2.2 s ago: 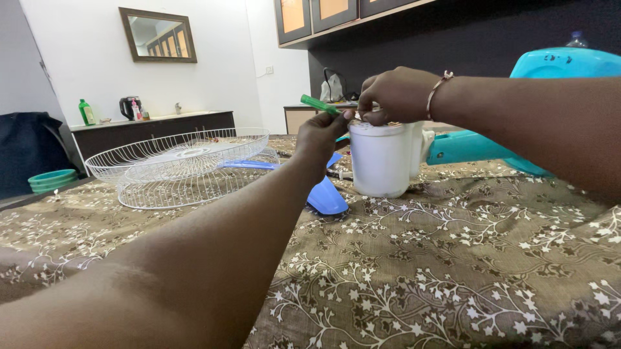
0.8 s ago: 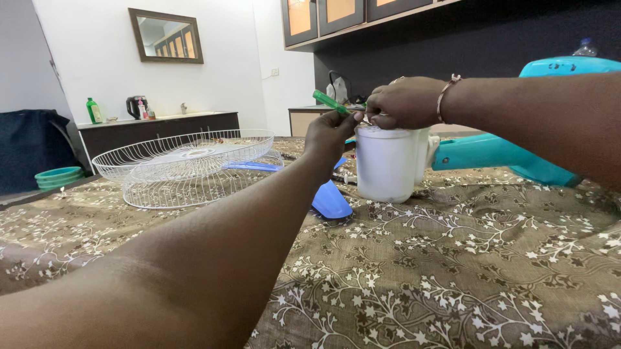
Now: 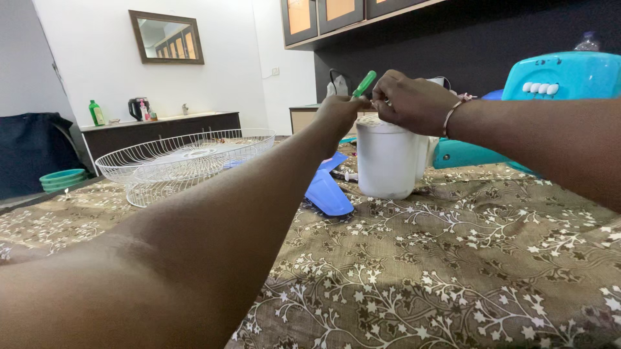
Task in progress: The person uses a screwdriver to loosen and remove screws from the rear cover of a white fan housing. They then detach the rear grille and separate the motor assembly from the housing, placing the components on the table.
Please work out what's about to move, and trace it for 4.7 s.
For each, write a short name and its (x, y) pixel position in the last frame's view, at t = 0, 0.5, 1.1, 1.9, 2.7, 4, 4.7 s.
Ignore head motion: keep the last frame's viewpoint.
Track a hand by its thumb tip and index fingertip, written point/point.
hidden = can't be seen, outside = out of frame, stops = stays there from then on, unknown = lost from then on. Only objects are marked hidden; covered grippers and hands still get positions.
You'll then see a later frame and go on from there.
green screwdriver: (362, 87) (348, 89) (261, 184) hidden (272, 195) stops
white cylindrical motor housing: (388, 160) (388, 160) (388, 160) (383, 159) (391, 154) (407, 154) (410, 154)
white round perforated cover: (376, 122) (376, 122) (376, 122) (366, 119) (392, 121) (419, 121) (421, 122)
turquoise fan base: (558, 102) (558, 102) (558, 102) (558, 102) (534, 120) (524, 117) (521, 119)
left hand: (365, 98)/(367, 110) (358, 103)/(355, 113) (263, 198)/(260, 199) (272, 187)/(256, 194) (354, 176)/(356, 163) (353, 152)/(349, 172) (355, 155)/(348, 175)
right hand: (377, 107)/(386, 101) (376, 106)/(380, 94) (378, 108)/(375, 102) (378, 108)/(375, 101) (382, 151)/(425, 102) (396, 169)/(446, 123) (399, 167)/(446, 124)

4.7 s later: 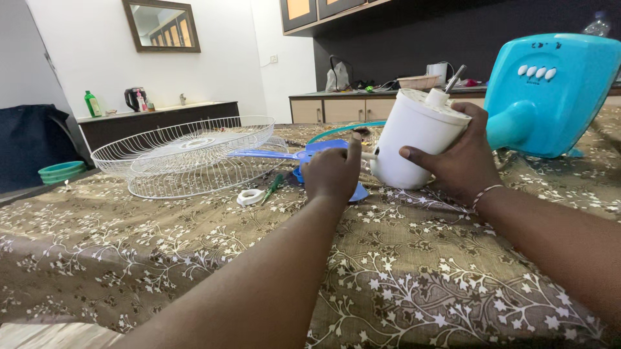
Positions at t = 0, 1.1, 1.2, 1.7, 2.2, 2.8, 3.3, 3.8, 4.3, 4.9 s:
white cylindrical motor housing: (417, 141) (421, 141) (419, 141) (426, 138) (427, 130) (410, 144) (410, 143) (410, 143) (405, 144) (401, 144)
white round perforated cover: (435, 104) (439, 104) (436, 105) (462, 115) (458, 112) (420, 108) (418, 107) (417, 106) (411, 103) (404, 102)
turquoise fan base: (543, 98) (548, 97) (545, 98) (540, 93) (552, 88) (552, 89) (550, 104) (550, 103) (557, 91) (550, 92)
small white knob: (366, 164) (365, 154) (360, 153) (364, 141) hidden hidden hidden hidden hidden hidden
left hand: (361, 142)/(353, 163) (368, 153)/(358, 143) (370, 154)/(361, 153) (375, 143)/(362, 140) (415, 159)/(394, 109) (434, 147)/(397, 96) (432, 148)/(396, 94) (431, 146)/(395, 95) (425, 136)/(396, 96) (421, 134)/(395, 101)
right hand: (406, 154)/(455, 108) (409, 154)/(460, 108) (408, 155)/(460, 109) (435, 165)/(485, 127) (429, 162)/(493, 97) (462, 81)/(435, 104) (428, 60)/(434, 107) (416, 90)/(422, 108) (409, 82)/(418, 103) (398, 86)/(399, 100)

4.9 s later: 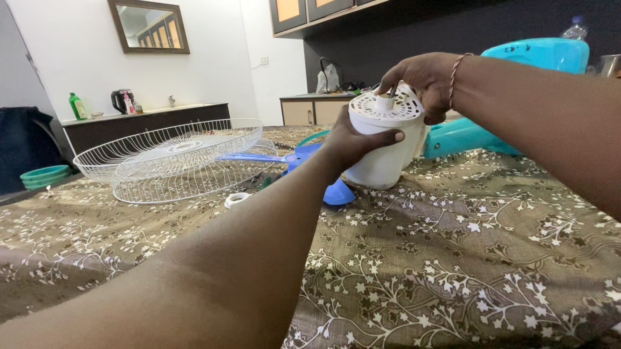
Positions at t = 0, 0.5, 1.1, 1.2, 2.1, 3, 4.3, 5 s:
white round perforated cover: (385, 106) (386, 107) (394, 110) (392, 111) (382, 99) (379, 87) (372, 86) (405, 69)
turquoise fan base: (519, 99) (515, 109) (516, 112) (512, 115) (511, 117) (514, 110) (519, 107) (523, 103)
left hand: (400, 138)/(376, 106) (400, 140)/(369, 103) (399, 146)/(380, 104) (400, 146)/(383, 103) (387, 134)/(366, 106) (385, 132)/(371, 112) (377, 132)/(365, 113) (380, 135)/(362, 116)
right hand: (379, 90)/(380, 104) (374, 73)/(393, 103) (356, 93)/(378, 100) (358, 98)/(376, 95) (348, 104)/(356, 104) (374, 52)/(374, 48) (386, 59)/(382, 66) (430, 39)/(420, 50)

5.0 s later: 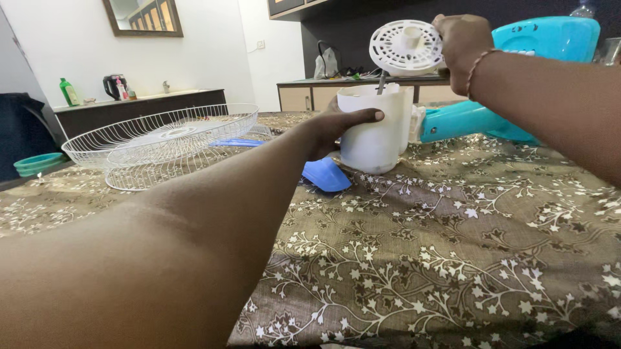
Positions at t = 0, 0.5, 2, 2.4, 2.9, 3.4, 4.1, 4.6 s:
white cylindrical motor housing: (374, 131) (379, 126) (402, 150) (394, 149) (394, 143) (379, 137) (356, 137) (352, 137)
white round perforated cover: (408, 47) (478, 44) (515, 131) stops
metal fan motor with shaft: hidden hidden (416, 152) (422, 154) (427, 146) (411, 144) (405, 142) (410, 139)
turquoise fan base: (534, 80) (545, 70) (566, 62) stops
left hand: (381, 117)/(362, 97) (386, 120)/(368, 92) (411, 192)/(396, 101) (387, 176)/(346, 102) (422, 177)/(346, 113) (392, 157)/(334, 122) (362, 147)/(325, 127) (334, 135)/(316, 132)
right hand: (435, 13)/(424, 26) (489, 40)/(468, 35) (431, 160)/(437, 165) (436, 153)/(436, 168) (445, 151)/(445, 166) (444, 152)/(444, 170) (448, 143)/(445, 169) (465, 139)/(452, 165)

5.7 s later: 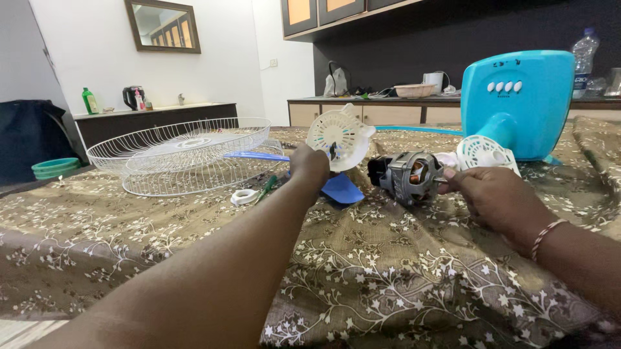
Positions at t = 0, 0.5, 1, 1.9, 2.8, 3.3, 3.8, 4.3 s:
white cylindrical motor housing: (340, 139) (348, 136) (362, 126) (409, 103) (408, 108) (410, 112) (416, 110) (416, 106)
left hand: (319, 158)/(322, 153) (329, 155)/(326, 153) (343, 140)/(335, 134) (390, 125)/(376, 106) (379, 111)/(379, 111) (391, 113)/(389, 111) (394, 112)/(394, 106) (391, 111)/(382, 102)
right hand: (448, 173)/(443, 197) (450, 161)/(455, 191) (440, 137)/(461, 137) (391, 136)/(389, 121) (387, 140)/(379, 145) (384, 133)/(377, 127) (386, 121)/(387, 118) (382, 119)/(384, 116)

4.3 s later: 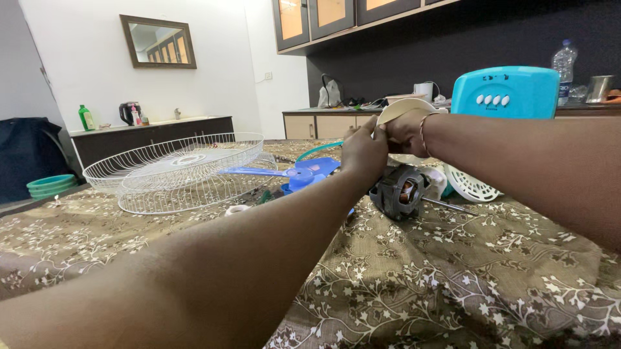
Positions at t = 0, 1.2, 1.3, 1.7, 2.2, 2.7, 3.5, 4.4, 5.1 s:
white cylindrical motor housing: (406, 120) (401, 130) (402, 130) (409, 138) (408, 138) (422, 135) (418, 130) stops
left hand: (381, 126)/(373, 117) (392, 139)/(375, 147) (392, 137)/(372, 147) (369, 137)/(364, 144) (369, 135)/(368, 139) (384, 130)/(382, 135) (387, 114)/(388, 117) (392, 103)/(393, 104) (397, 105)/(379, 109)
right hand: (374, 132)/(375, 130) (409, 129)/(411, 129) (414, 130)/(415, 130) (428, 125)/(425, 128) (418, 130)/(413, 128) (416, 116)/(394, 126) (394, 123)/(381, 130) (399, 123)/(388, 130) (397, 125)/(389, 131)

